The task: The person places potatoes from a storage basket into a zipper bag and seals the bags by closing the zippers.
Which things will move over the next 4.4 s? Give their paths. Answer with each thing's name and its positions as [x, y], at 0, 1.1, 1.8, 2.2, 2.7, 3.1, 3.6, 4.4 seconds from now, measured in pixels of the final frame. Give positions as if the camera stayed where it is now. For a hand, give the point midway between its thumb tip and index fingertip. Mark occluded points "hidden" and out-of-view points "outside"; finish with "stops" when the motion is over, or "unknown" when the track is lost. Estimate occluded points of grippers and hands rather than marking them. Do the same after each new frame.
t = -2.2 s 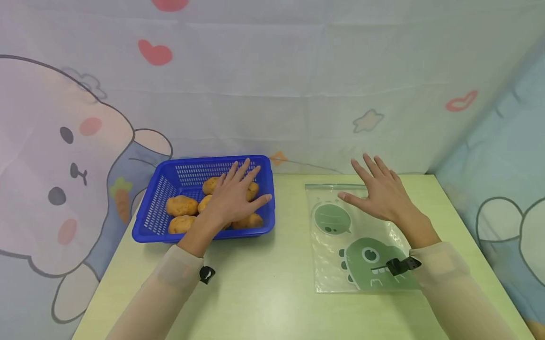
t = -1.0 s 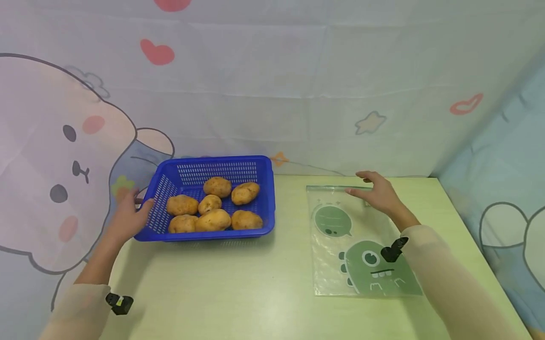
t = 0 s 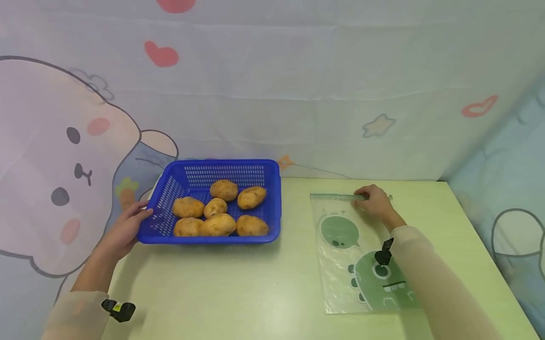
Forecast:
clear zipper bag with green dinosaur print: [366, 252] [363, 246] [365, 246] [361, 244] [330, 230] [316, 224] [310, 227] [308, 221]
right hand: [348, 196] [344, 195] [344, 194] [339, 188] [313, 180] [291, 180] [276, 189] [271, 188]

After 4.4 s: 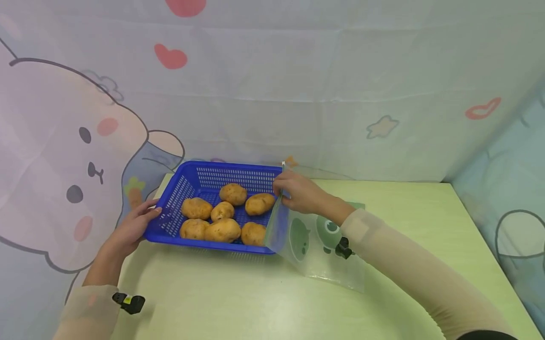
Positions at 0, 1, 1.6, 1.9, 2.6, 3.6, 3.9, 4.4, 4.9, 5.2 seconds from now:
clear zipper bag with green dinosaur print: [315, 234] [315, 237] [315, 238] [315, 238] [318, 237] [322, 234] [324, 230] [326, 223] stops
left hand: [167, 202] [170, 186] [268, 195] [277, 197] [281, 197] [286, 197] [282, 197] [273, 199] [267, 201] [270, 198]
right hand: [279, 196] [281, 195] [278, 194] [279, 194] [281, 187] [295, 191] [306, 189] [329, 182] [340, 183] [328, 178]

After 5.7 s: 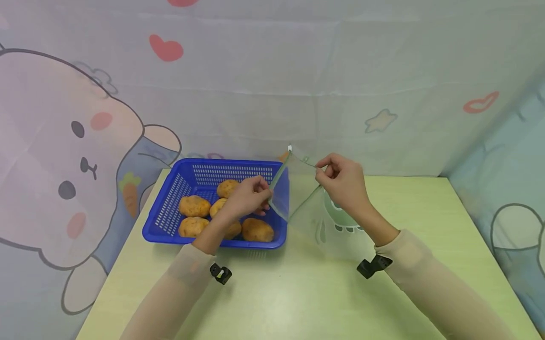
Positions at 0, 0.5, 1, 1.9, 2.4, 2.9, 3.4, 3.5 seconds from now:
large pale yellow potato: [225, 229] [225, 229] [225, 229] [225, 229] [225, 229] [225, 227] [238, 207] [246, 200]
left hand: [270, 191] [271, 190] [263, 190] [242, 201] [231, 214] [228, 220] [238, 201] [245, 194]

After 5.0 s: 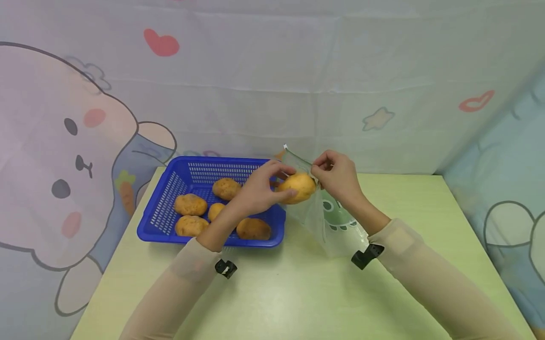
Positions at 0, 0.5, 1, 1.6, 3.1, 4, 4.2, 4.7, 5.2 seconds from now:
large pale yellow potato: [295, 188] [298, 191] [314, 213] stops
left hand: [294, 182] [296, 186] [292, 185] [263, 188] [230, 204] stops

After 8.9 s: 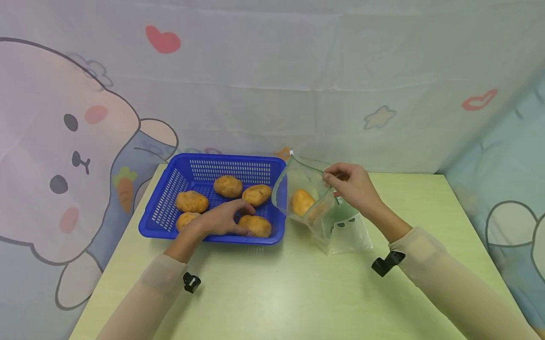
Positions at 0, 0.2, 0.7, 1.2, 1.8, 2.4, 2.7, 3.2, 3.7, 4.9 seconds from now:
golden brown potato: [255, 227] [255, 225] [248, 202] [276, 179] [298, 182] [302, 183] [300, 182] [295, 184] stops
left hand: [253, 220] [254, 218] [247, 199] [272, 178] [293, 181] [298, 180] [297, 179] [289, 177] [264, 176] [257, 191]

